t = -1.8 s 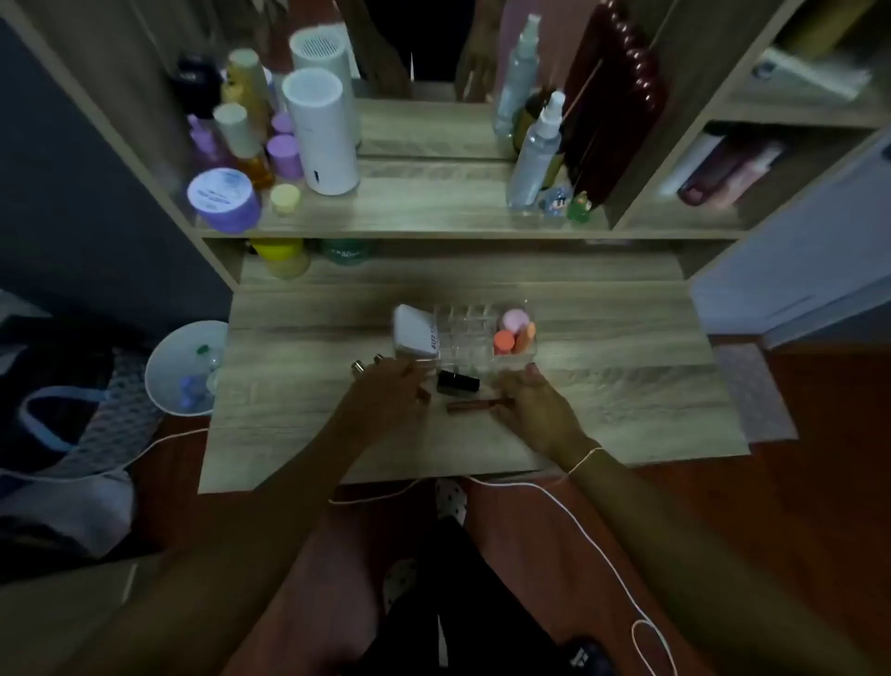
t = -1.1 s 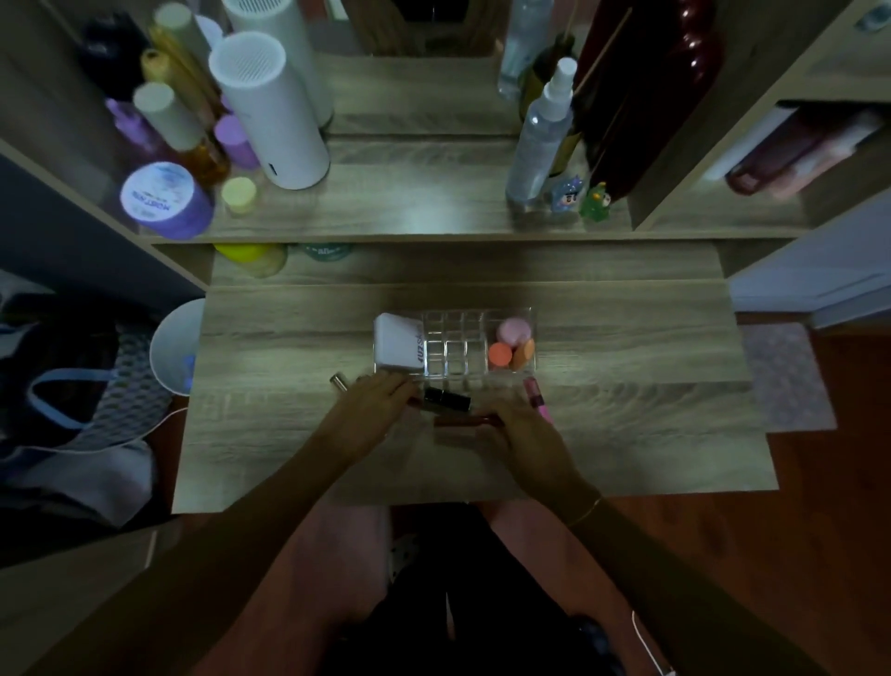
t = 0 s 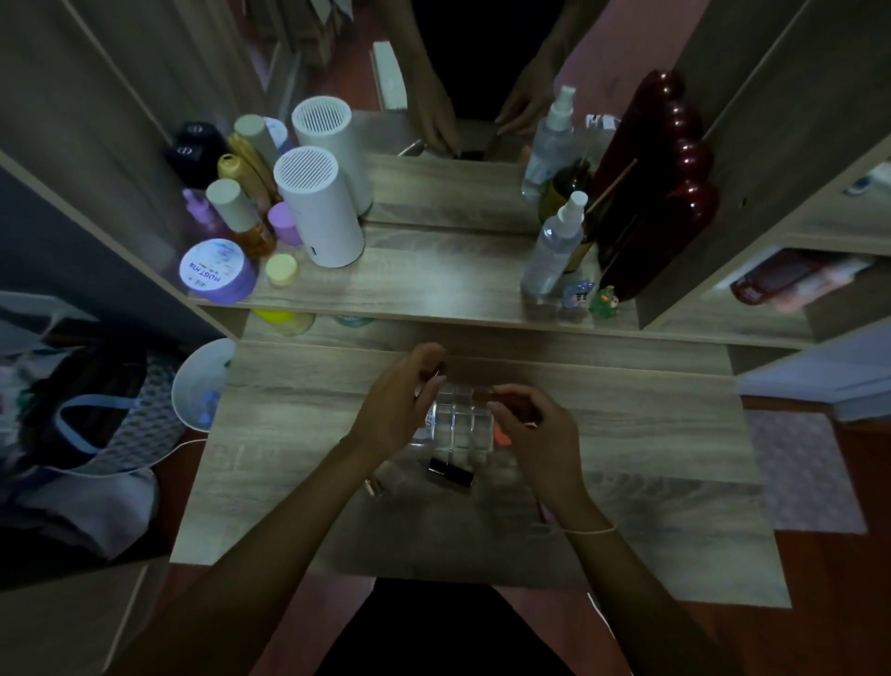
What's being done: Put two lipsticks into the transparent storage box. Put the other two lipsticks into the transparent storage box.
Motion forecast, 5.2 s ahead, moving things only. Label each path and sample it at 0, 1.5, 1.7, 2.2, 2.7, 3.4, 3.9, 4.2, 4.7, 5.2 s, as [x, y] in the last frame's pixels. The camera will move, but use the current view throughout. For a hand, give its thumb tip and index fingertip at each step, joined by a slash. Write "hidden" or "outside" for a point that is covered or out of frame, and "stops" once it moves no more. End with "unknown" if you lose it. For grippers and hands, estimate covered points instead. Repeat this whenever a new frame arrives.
brown lipstick: [440, 371] [445, 388] stops
brown lipstick: [498, 397] [474, 392] [473, 391] stops
gold-capped lipstick: [370, 484] [370, 484] [370, 484] [370, 484] [370, 484] [370, 484] [370, 484] [370, 484] [340, 476] [360, 418]
pink lipstick: [543, 512] [543, 512] [543, 512] [543, 512] [543, 512] [543, 512] [543, 512] [529, 494] [487, 511] [485, 463]
left hand: [443, 376]/[444, 355] [442, 395]/[444, 385] [440, 398]/[443, 386] [437, 401]/[443, 383] [423, 411]/[426, 369] [392, 459]/[389, 415] [362, 478]/[362, 463] [348, 466]/[327, 466] [370, 484]/[340, 448] [384, 424]/[367, 382]
right hand: [493, 404]/[497, 390] [465, 399]/[465, 383] [465, 399]/[465, 383] [468, 397]/[465, 382] [460, 413]/[473, 376] [475, 448]/[492, 401] [563, 487]/[564, 472] [528, 495]/[541, 491] [479, 520]/[497, 490] [485, 450]/[501, 424]

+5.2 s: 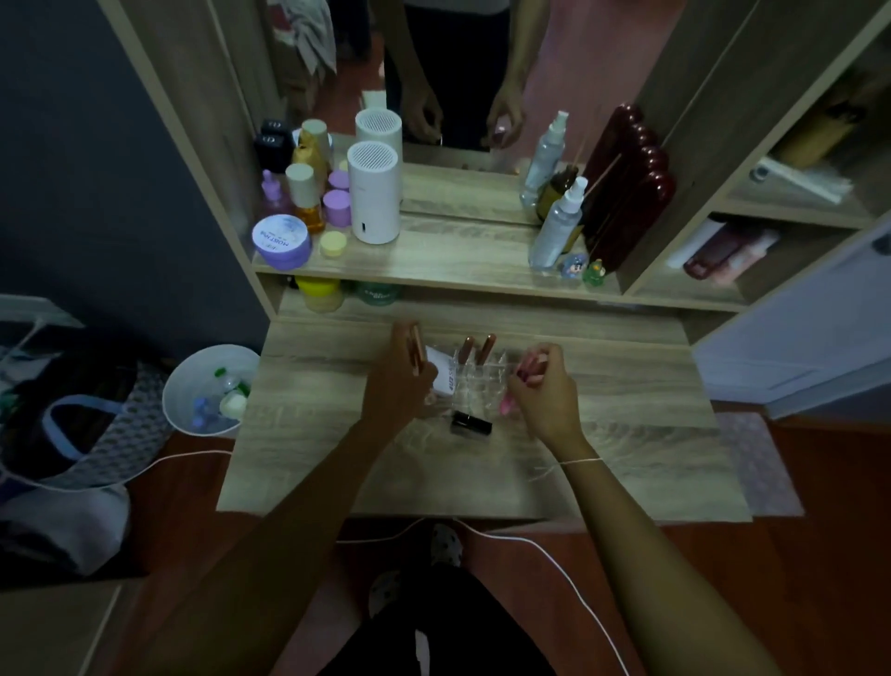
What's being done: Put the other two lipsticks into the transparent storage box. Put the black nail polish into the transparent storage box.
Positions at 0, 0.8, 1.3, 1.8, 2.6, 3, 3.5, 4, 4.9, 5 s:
gold-capped lipstick: [418, 348] [467, 358] [466, 364] stops
pink lipstick: [519, 382] [514, 343] [506, 346] stops
black nail polish: [471, 424] [471, 424] [471, 424] [471, 424] [470, 423] [480, 412] [490, 373] [485, 371] stops
left hand: [429, 364]/[415, 328] [476, 358]/[472, 354] [471, 363]/[467, 358] [470, 370]/[466, 363] [435, 431]/[418, 387] [437, 439]/[420, 399] [431, 440]/[418, 400] stops
right hand: [513, 382]/[526, 359] [508, 354]/[510, 344] [502, 359]/[502, 346] [501, 359]/[499, 340] [478, 434]/[477, 414] [483, 419]/[490, 410] [490, 377]/[495, 368] [483, 377]/[486, 361] [485, 370]/[488, 363] [488, 369]/[487, 362]

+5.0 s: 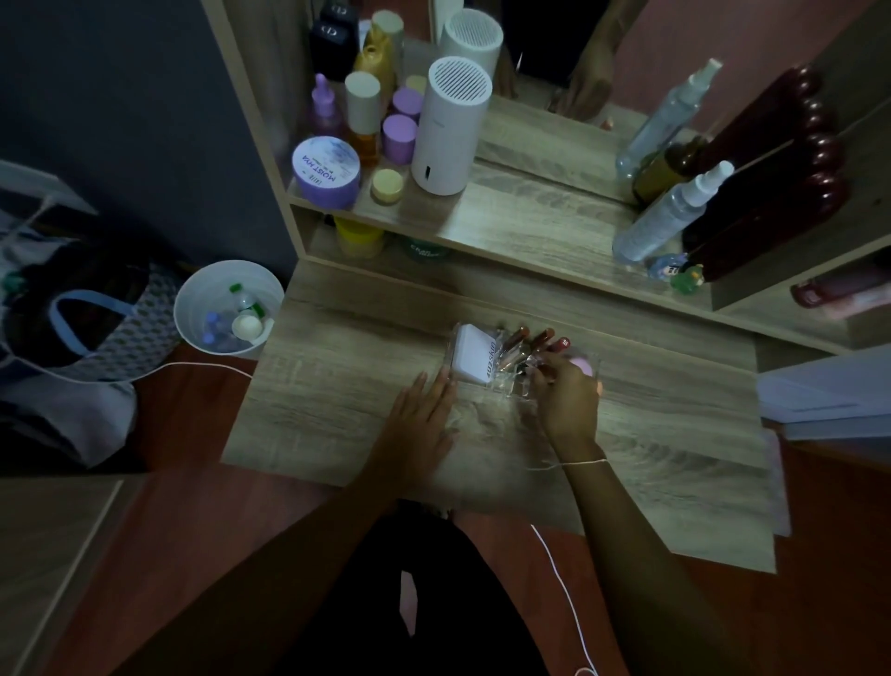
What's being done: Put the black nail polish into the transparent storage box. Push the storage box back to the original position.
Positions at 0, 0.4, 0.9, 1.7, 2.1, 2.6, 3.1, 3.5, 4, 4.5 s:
transparent storage box: [521, 368] [521, 368] [521, 368] [521, 368] [522, 372] [553, 374] [615, 389] [661, 388] [672, 379] [672, 376]
brown lipstick: [515, 339] [515, 339] [515, 339] [515, 339] [512, 340] [546, 343] [612, 359] [660, 360] [673, 350] [674, 347]
brown lipstick: [540, 340] [540, 340] [540, 340] [540, 340] [540, 338] [572, 345] [639, 362] [687, 363] [701, 354] [700, 351]
gold-capped lipstick: [510, 357] [510, 357] [510, 357] [510, 357] [510, 360] [544, 364] [611, 378] [659, 377] [672, 367] [671, 364]
pink lipstick: [557, 346] [557, 346] [557, 346] [557, 346] [559, 347] [594, 352] [663, 369] [711, 369] [722, 359] [722, 357]
black nail polish: [525, 368] [526, 365] [526, 365] [526, 365] [524, 366] [555, 368] [617, 385] [664, 382] [676, 374] [677, 371]
left hand: [456, 433]/[449, 387] [455, 432]/[450, 386] [450, 446]/[438, 403] [478, 407]/[443, 352] [484, 410]/[445, 355] [511, 413]/[479, 357] [573, 428]/[544, 371] [611, 429]/[599, 370] [620, 418]/[604, 365] [616, 414]/[605, 361]
right hand: [537, 368]/[536, 358] [546, 374]/[537, 353] [488, 456]/[501, 429] [556, 418]/[596, 395] [557, 425]/[591, 398] [587, 429]/[620, 405] [650, 439]/[677, 423] [696, 436]/[724, 420] [712, 422]/[738, 406] [708, 419]/[738, 403]

